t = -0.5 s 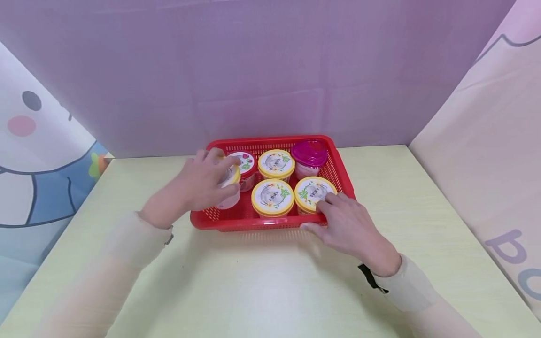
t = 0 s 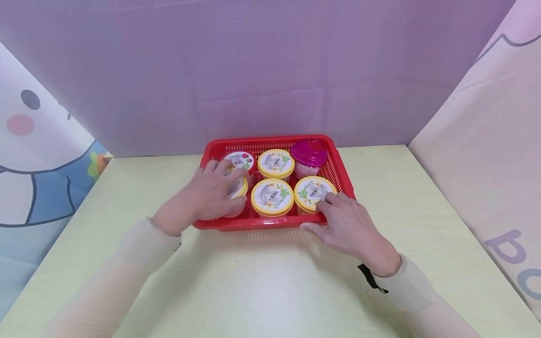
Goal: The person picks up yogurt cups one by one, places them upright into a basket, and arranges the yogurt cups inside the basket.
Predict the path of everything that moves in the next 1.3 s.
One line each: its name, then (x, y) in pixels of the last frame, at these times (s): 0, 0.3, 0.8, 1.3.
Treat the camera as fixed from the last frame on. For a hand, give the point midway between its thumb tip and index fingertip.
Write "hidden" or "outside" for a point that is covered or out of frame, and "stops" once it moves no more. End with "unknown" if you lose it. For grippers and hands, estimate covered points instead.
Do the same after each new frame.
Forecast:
left hand: (242, 192) (244, 197) (247, 201) (249, 204)

